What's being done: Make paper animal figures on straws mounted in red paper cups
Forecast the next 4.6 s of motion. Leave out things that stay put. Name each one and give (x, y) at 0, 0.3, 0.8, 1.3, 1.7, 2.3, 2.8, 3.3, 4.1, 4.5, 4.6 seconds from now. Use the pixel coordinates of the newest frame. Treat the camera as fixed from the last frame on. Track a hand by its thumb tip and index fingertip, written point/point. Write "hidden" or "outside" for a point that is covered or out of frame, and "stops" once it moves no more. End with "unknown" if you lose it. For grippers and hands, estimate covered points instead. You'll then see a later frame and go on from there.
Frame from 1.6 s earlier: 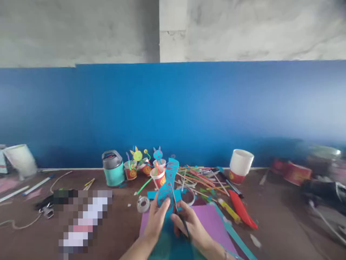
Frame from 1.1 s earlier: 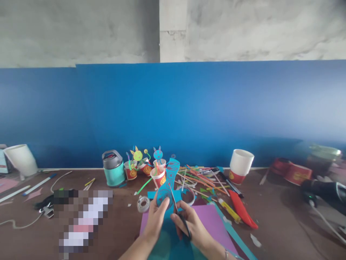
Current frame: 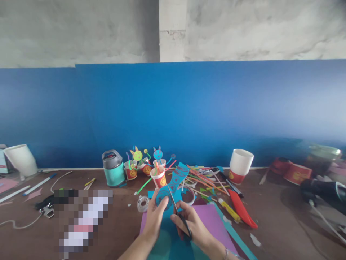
blue paper strip with red drawings: (176, 183) (178, 184) (178, 185) (180, 188) (181, 191) (182, 194) (183, 194) (185, 198) (185, 198) (187, 202) (187, 202)
left hand: (167, 196)/(162, 188) (169, 198)/(167, 188) (168, 197)/(165, 188) (168, 198)/(166, 190) (167, 198)/(166, 191) (167, 199)/(166, 191) (169, 198)/(168, 193) (170, 200)/(170, 193) (166, 194)/(167, 195) (168, 197)/(168, 199) (168, 197)/(168, 200)
right hand: (171, 215)/(175, 216) (171, 216)/(174, 215) (170, 215)/(175, 216) (171, 215)/(174, 219) (170, 217)/(175, 220) (170, 217)/(175, 221) (171, 215)/(174, 217) (171, 215)/(175, 222) (175, 208)/(163, 212) (168, 216)/(168, 217) (168, 216)/(169, 218)

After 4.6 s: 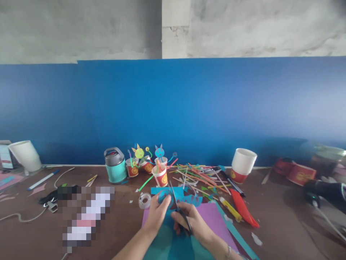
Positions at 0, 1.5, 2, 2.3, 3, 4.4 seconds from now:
black-handled scissors: (178, 207) (179, 208) (179, 208) (180, 208) (181, 206) (187, 202)
blue paper strip with red drawings: (188, 200) (188, 195) (188, 195) (188, 195) (187, 192) (172, 193)
right hand: (169, 214)/(170, 215) (173, 215)/(178, 221) (174, 216)/(180, 223) (176, 217)/(181, 224) (187, 220)/(179, 206) (176, 203)/(178, 198)

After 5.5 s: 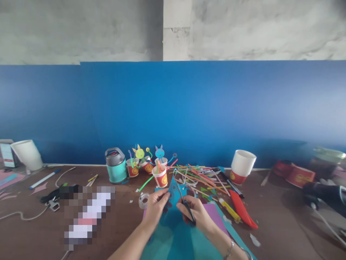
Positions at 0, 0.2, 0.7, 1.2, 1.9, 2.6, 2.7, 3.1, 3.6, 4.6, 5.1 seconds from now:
black-handled scissors: (184, 200) (184, 200) (190, 203) (190, 198) (186, 200) (181, 204) (181, 204) (181, 205) (181, 204) (180, 206) (179, 206)
blue paper strip with red drawings: (176, 192) (176, 193) (177, 199) (178, 200) (167, 195) (166, 196) (166, 196) (166, 196) (166, 196) (163, 195) (164, 191)
left hand: (171, 193)/(173, 191) (171, 194)/(173, 191) (172, 197)/(174, 195) (176, 201)/(177, 199) (172, 194)/(173, 199) (174, 196)/(175, 209) (174, 196)/(175, 211) (175, 197)/(175, 215) (173, 195)/(175, 207) (173, 195)/(172, 202) (173, 195)/(171, 208)
right hand: (174, 205)/(178, 210) (176, 205)/(181, 210) (184, 212)/(190, 216) (184, 202)/(185, 206) (177, 200)/(179, 205) (171, 210)/(176, 213) (171, 210)/(175, 213) (172, 209)/(176, 213) (172, 207)/(178, 215) (170, 209)/(176, 215) (170, 212)/(176, 217)

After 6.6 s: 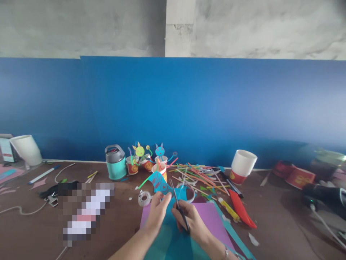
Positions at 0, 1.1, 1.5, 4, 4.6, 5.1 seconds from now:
blue paper strip with red drawings: (163, 186) (167, 181) (167, 181) hidden (183, 190) (183, 192)
left hand: (169, 193)/(167, 200) (171, 192)/(174, 191) (170, 192)/(173, 193) unknown

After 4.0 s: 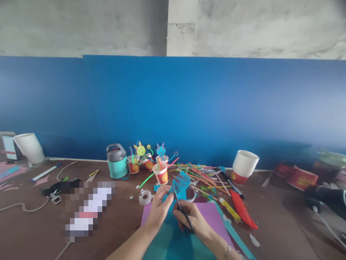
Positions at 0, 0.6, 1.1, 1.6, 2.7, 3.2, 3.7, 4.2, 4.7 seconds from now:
blue paper strip with red drawings: hidden (184, 190) (184, 192) (186, 194) (187, 200) (187, 201) stops

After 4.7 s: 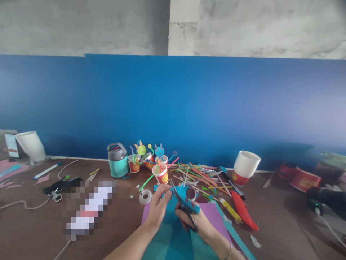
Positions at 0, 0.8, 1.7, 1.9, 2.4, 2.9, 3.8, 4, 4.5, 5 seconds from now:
black-handled scissors: (181, 204) (181, 204) (181, 204) (181, 204) (181, 205) (184, 202) (186, 200) (198, 197) (192, 197) (179, 206)
blue paper strip with red drawings: (187, 203) (188, 202) (188, 202) (188, 202) (181, 198) (181, 198) (181, 201) (182, 196) (173, 191) (172, 189)
tiny blue paper cutout: hidden hidden hidden hidden (167, 189) (172, 198) hidden hidden hidden hidden
left hand: (171, 190)/(173, 193) (170, 190)/(172, 192) (168, 189)/(170, 193) (167, 189)/(169, 192) (166, 189)/(168, 193) (171, 208)/(175, 200) (180, 206)/(184, 200) (177, 196)/(179, 197) (171, 189)/(165, 193) (170, 188)/(166, 192)
right hand: (173, 210)/(177, 214) (174, 210)/(179, 217) (175, 212)/(180, 218) (174, 212)/(179, 218) (173, 211)/(179, 215) (178, 206)/(181, 211) (180, 205)/(182, 200) (188, 198)/(192, 197) (183, 198)/(183, 191) (171, 211)/(172, 209)

